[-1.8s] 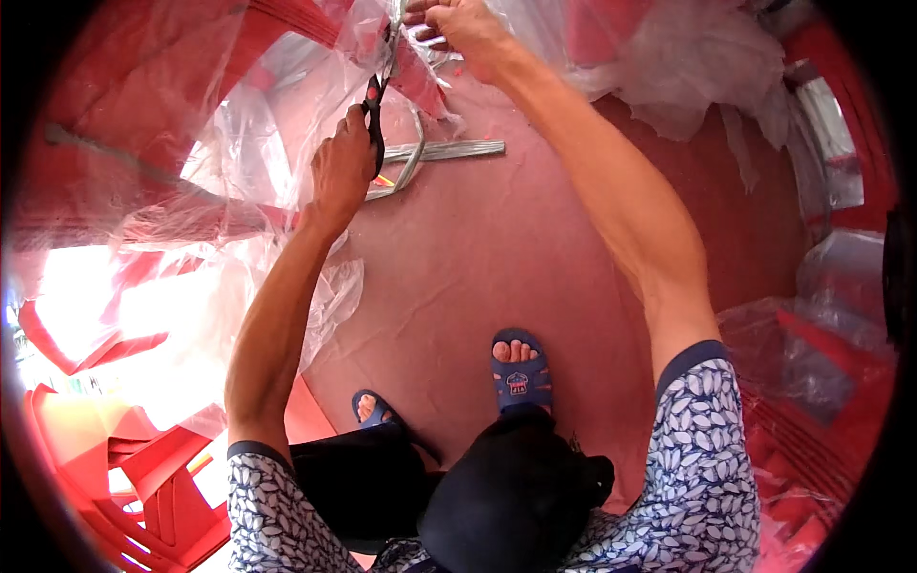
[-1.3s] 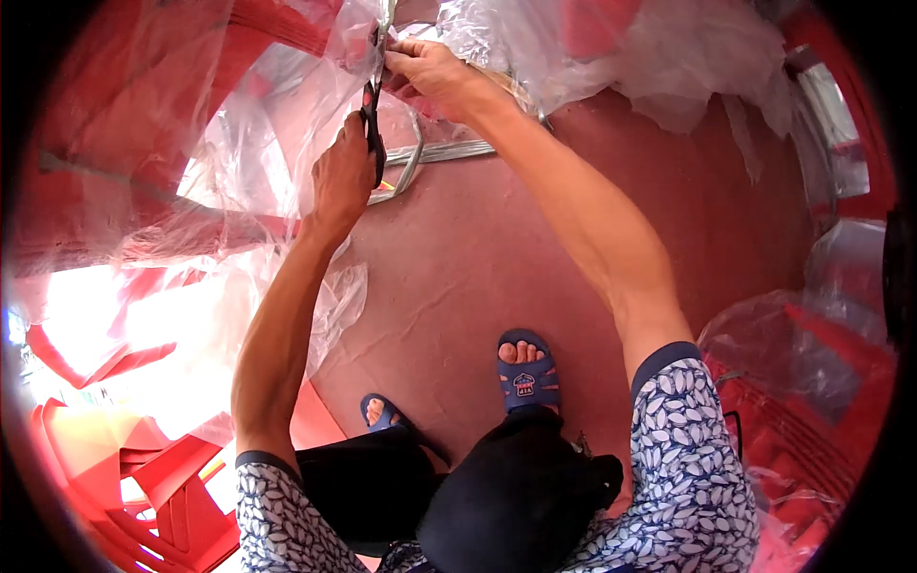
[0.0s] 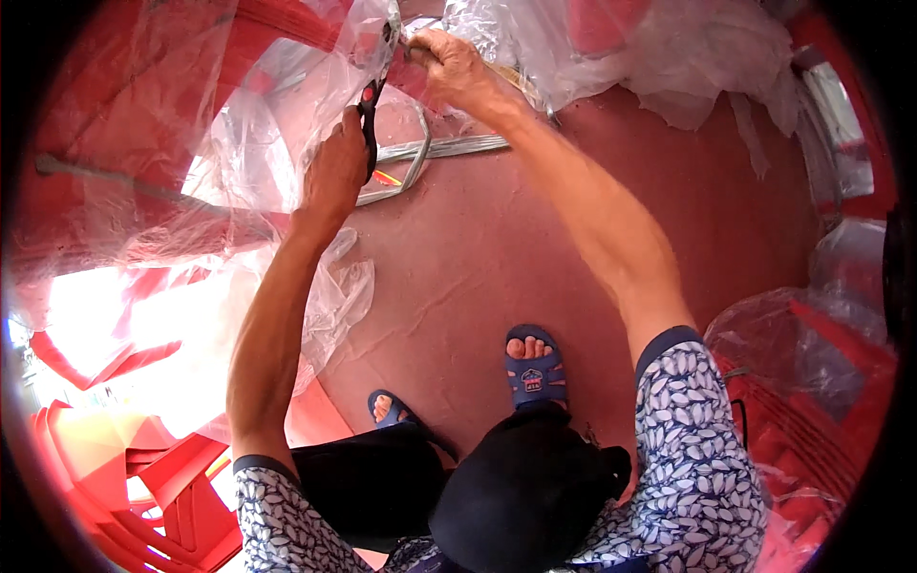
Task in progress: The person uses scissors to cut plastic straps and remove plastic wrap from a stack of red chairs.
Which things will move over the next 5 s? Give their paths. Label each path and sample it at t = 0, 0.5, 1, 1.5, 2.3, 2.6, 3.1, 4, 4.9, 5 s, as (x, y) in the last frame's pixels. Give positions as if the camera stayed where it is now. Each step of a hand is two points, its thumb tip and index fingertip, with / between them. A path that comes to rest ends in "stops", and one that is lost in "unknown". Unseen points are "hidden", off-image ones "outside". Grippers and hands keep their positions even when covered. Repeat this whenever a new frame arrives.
black-handled scissors: (368, 97) (363, 99) (367, 104) (341, 158) (391, 117) (351, 100) (351, 75) (351, 77) (380, 290) (388, 292)
short grey plastic strap: (400, 40) (399, 36) (393, 39) (399, 41) (402, 42) (393, 39) (391, 39) (382, 35) outside outside
left hand: (357, 137)/(351, 125) (356, 142)/(349, 125) (370, 140)/(358, 134) (346, 205)/(338, 177) (380, 138)/(409, 162) (333, 114)/(368, 139) (323, 78)/(365, 107) (332, 92)/(371, 111) (390, 314)/(384, 315) (396, 324)/(386, 320)
right hand: (417, 54)/(411, 46) (417, 51)/(413, 47) (424, 52)/(414, 44) (409, 52)/(411, 49) (407, 53)/(405, 50) (405, 55)/(404, 52) (404, 53)/(403, 52) (401, 43)/(399, 39) outside outside

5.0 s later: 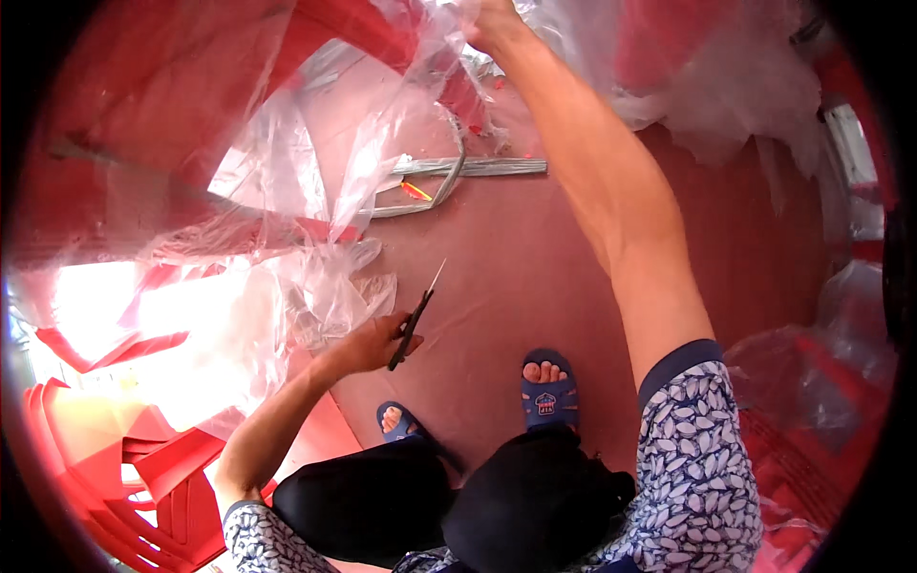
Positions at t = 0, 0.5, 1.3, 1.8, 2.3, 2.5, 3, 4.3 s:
short grey plastic strap: (458, 14) (431, 63) (449, 77) (460, 83) (550, 133) (522, 227) (422, 159) hidden
left hand: (423, 344)/(413, 339) (444, 174)/(445, 160) (408, 93)/(420, 90) (391, 98)/(400, 103) (402, 133)/(416, 138) (431, 251)/(434, 255) (410, 295)/(413, 290) (303, 322)/(312, 318)
right hand: (455, 1)/(458, 1) (435, 74)/(440, 70) (451, 72)/(455, 85) (461, 64)/(464, 74) (559, 156)/(558, 169) (529, 240)/(536, 242) (428, 156)/(432, 126) (521, 92)/(506, 87)

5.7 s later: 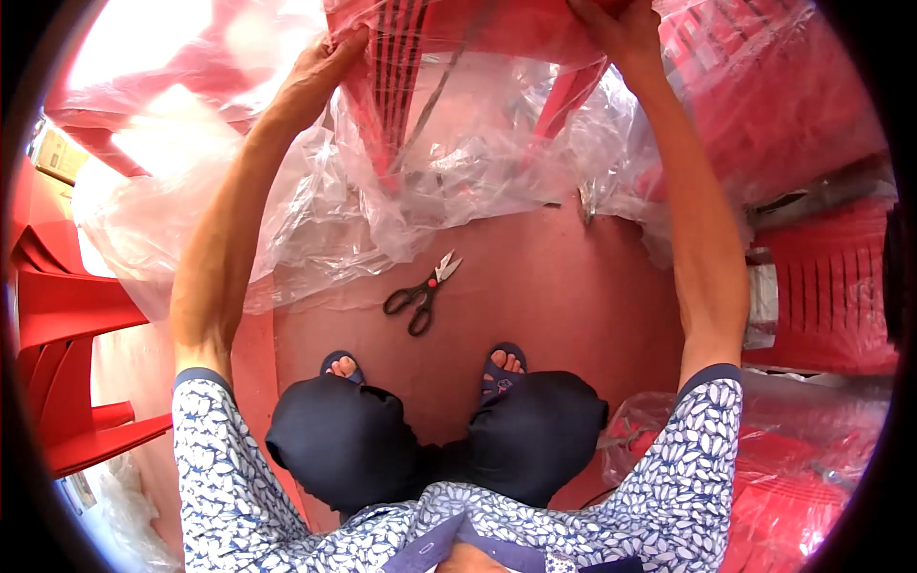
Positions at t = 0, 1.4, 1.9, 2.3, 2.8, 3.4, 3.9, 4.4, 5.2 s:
large wrapped stack of red chairs: (480, 36) outside outside hidden outside outside hidden hidden hidden
smaller wrapped stack of red chairs: (165, 72) (165, 72) (165, 72) (165, 72) (165, 72) (165, 72) (165, 72) (165, 72) (214, 4)
left hand: (361, 33)/(368, 36) (382, 61)/(402, 54) outside outside outside outside outside unknown
right hand: outside (557, 81)/(570, 57) (768, 153)/(756, 132) unknown

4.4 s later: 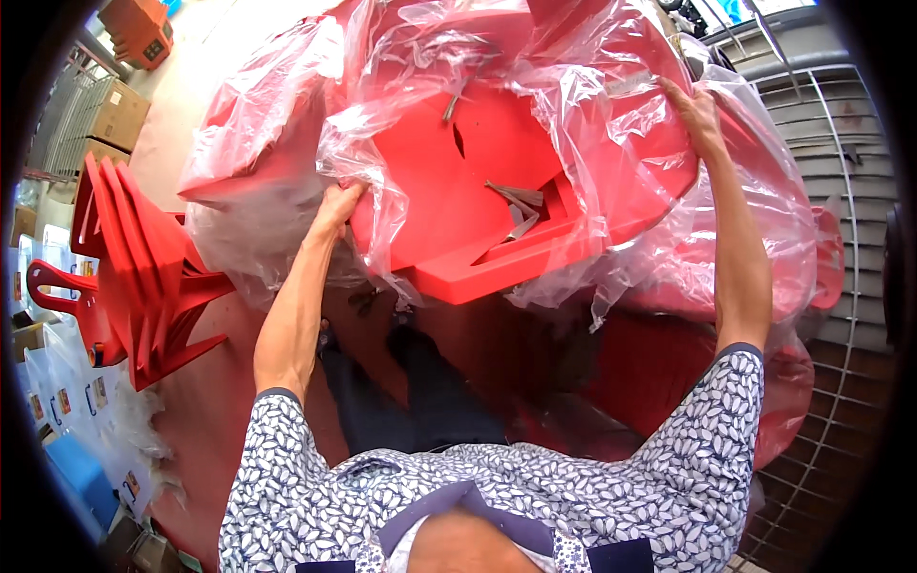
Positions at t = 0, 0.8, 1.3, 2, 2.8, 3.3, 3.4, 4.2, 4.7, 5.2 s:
large wrapped stack of red chairs: (509, 150) (490, 125) (429, 75) (381, 69) (381, 69) (479, 109) (489, 130) (449, 133) (491, 128) (475, 153)
smaller wrapped stack of red chairs: (258, 129) (274, 126) (289, 130) (264, 129) (213, 127) (193, 168) stops
left hand: (364, 179)/(358, 190) (316, 148)/(317, 133) (253, 177)/(273, 191) (201, 151)/(204, 151) (177, 166)/(183, 167) (369, 22)/(368, 22) (411, 22)/(404, 25) (294, 62)/(303, 60) (328, 69)/(319, 62) (275, 185)/(272, 183)
right hand: (661, 80)/(670, 93) (512, 264)/(521, 256) (376, 187)/(379, 192) (264, 88)/(274, 96) (202, 97)/(222, 91) (554, 217)/(593, 210) (554, 237)/(588, 249) (524, 202)/(526, 200) (585, 130)/(586, 133) (518, 208)/(534, 187)

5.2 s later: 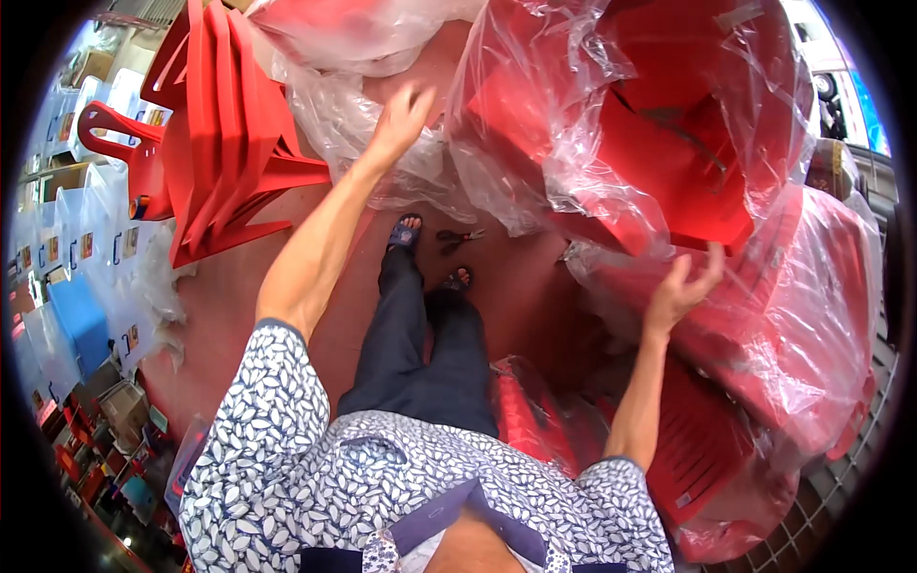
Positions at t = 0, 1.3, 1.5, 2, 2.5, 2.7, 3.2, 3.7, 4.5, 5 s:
black-handled scissors: (461, 238) (461, 238) (461, 238) (464, 237) (459, 247) (455, 236) (411, 203) stops
crumpled clear plastic sheet: (365, 143) (333, 105) (341, 124) (359, 129) stops
left hand: (437, 99)/(429, 94) (344, 96)/(342, 89) (386, 125)/(387, 121) (460, 242)/(462, 232) (460, 247)/(462, 243) (447, 239)/(450, 236) (402, 208)/(402, 205) (447, 146)/(448, 141) stops
right hand: (684, 256)/(706, 245) (495, 170)/(498, 161) (473, 161)/(477, 157) (454, 159)/(454, 160) (446, 160)/(445, 165) (445, 160)/(444, 164) (456, 148)/(456, 145) stops

